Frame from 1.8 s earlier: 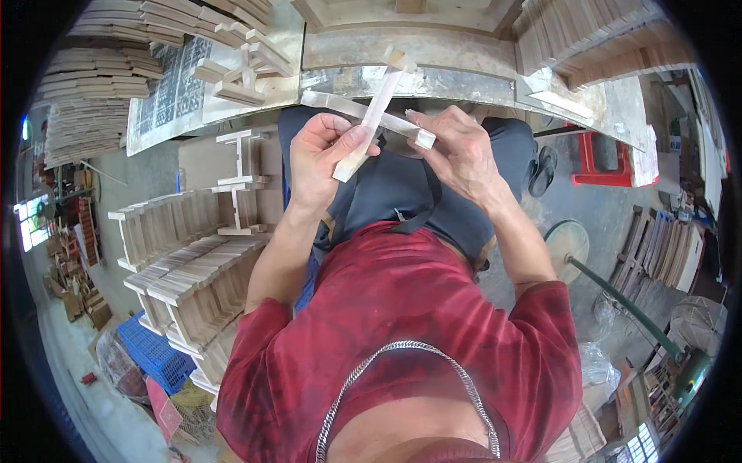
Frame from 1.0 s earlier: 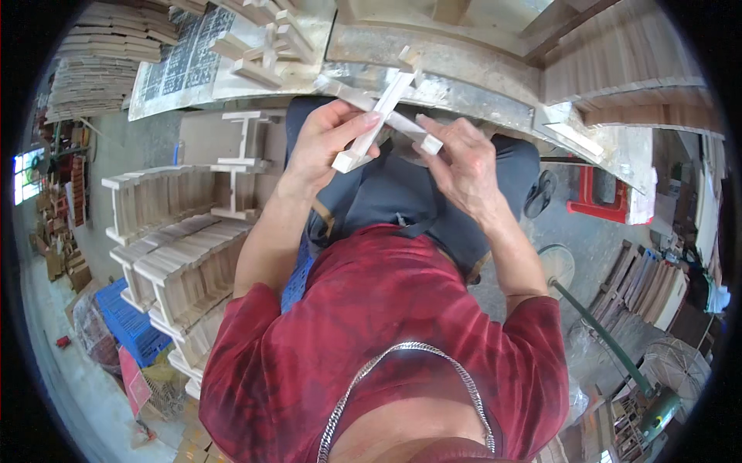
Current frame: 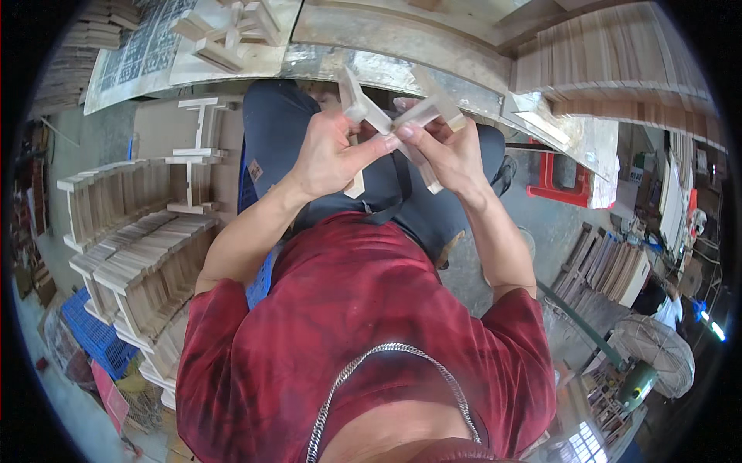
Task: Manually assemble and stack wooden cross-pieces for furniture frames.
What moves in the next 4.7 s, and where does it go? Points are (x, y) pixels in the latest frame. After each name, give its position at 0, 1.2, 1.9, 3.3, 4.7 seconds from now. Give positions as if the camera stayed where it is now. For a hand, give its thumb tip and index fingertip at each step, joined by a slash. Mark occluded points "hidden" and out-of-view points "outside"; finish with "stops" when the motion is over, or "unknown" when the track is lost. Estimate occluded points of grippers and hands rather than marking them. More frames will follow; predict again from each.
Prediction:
wooden cross-shaped frame assembly: (394, 127) (403, 86) (375, 90) (392, 84) (370, 59)
left hand: (395, 144)/(392, 131) (347, 100)/(378, 85) (368, 130)/(363, 103) (364, 100)/(360, 93) (344, 78)/(339, 64)
right hand: (403, 128)/(401, 110) (426, 122)/(461, 78) (410, 122)/(405, 100) (404, 128)/(399, 90) (545, 153)/(541, 143)

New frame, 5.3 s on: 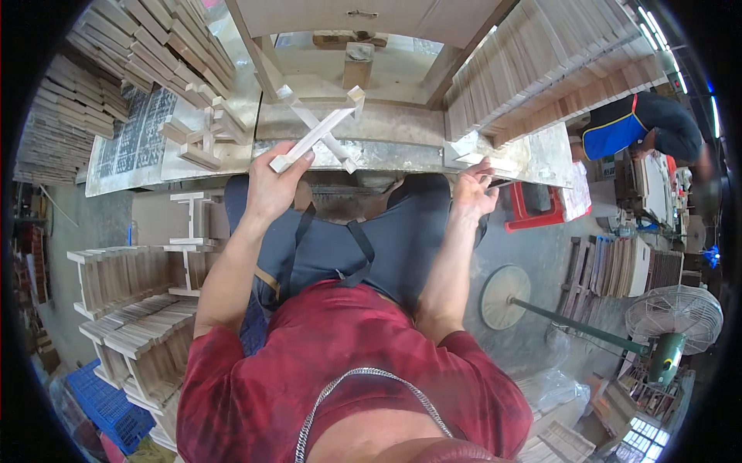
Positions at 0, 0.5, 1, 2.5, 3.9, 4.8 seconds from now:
wooden cross-shaped frame assembly: (319, 131) (345, 108) (355, 65) (266, 138) (202, 140) (199, 130)
left hand: (309, 155)/(306, 150) (333, 126)/(326, 121) (350, 74)/(333, 76) (255, 106)/(274, 119) (231, 154)/(199, 153) (198, 258)/(196, 258)
right hand: (498, 189)/(491, 166) (398, 126)/(405, 107) (376, 81)/(390, 85) (375, 119)/(340, 105) (231, 86)/(242, 95) (343, 114)/(341, 110)

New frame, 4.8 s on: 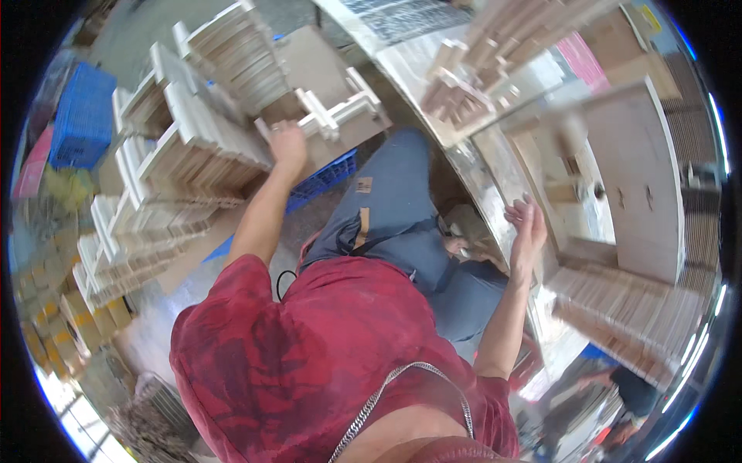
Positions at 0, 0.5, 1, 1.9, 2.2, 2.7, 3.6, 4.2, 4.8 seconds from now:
H-shaped wooden frame piece: (270, 135) (276, 124) (266, 49) (508, 261) (505, 243) (499, 236) (557, 202) (568, 184) (572, 181)
H-shaped wooden frame piece: hidden (680, 358) (691, 328) (506, 238) (503, 236) (496, 230) (561, 199) (572, 190) (574, 187)
left hand: (303, 133)/(299, 130) (282, 125)/(269, 124) (271, 66)/(277, 53) (488, 260)/(495, 248) (493, 243)/(490, 236) (494, 239)/(499, 226) (539, 205)/(532, 192) (557, 176)/(549, 166) (562, 171)/(554, 164)
right hand: (534, 207)/(527, 196) (649, 366)/(662, 364) (677, 354)/(688, 344) (488, 269)/(496, 255) (490, 262)/(494, 250) (503, 239)/(495, 237) (552, 224)/(560, 222) (568, 199)/(574, 207) (566, 198)/(569, 212)

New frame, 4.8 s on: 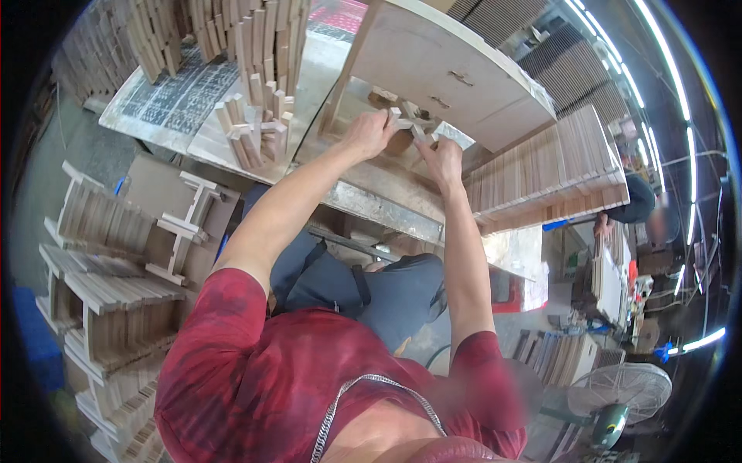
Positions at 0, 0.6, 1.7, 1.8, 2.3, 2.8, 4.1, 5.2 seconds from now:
H-shaped wooden frame piece: (412, 124) (372, 140) (261, 125) (258, 130) (256, 128) (258, 127) (266, 126) (255, 123)
H-shaped wooden frame piece: (417, 127) (369, 137) (267, 118) (264, 124) (263, 126) (266, 124) (272, 124) (256, 123)
left hand: (396, 124)/(386, 123) (317, 135)/(322, 152) (264, 163)/(242, 150) (266, 168)/(240, 149) (278, 156)/(240, 144) (277, 153)/(245, 143) (271, 157)/(242, 150) (234, 107)/(218, 110)
right hand: (417, 142)/(430, 150) (418, 173)/(415, 154) (287, 103)/(290, 102) (286, 110)/(296, 112) (289, 92)/(300, 103) (295, 88)/(304, 102) (301, 90)/(307, 103) (282, 102)/(297, 111)

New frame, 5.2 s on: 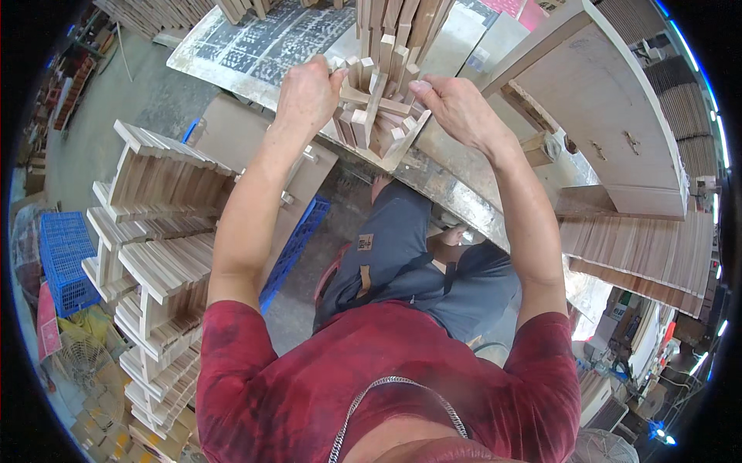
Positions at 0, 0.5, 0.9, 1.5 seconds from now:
H-shaped wooden frame piece: (376, 102) (371, 106) (405, 115) (405, 115)
H-shaped wooden frame piece: (378, 102) (379, 108) (410, 118) (410, 118)
left hand: (345, 71)/(323, 71) (318, 68)/(307, 70) (370, 145)/(329, 107) (316, 185)/(290, 165)
right hand: (415, 83)/(426, 93) (414, 81)/(417, 86) (451, 170)/(453, 148) (701, 292)/(707, 279)

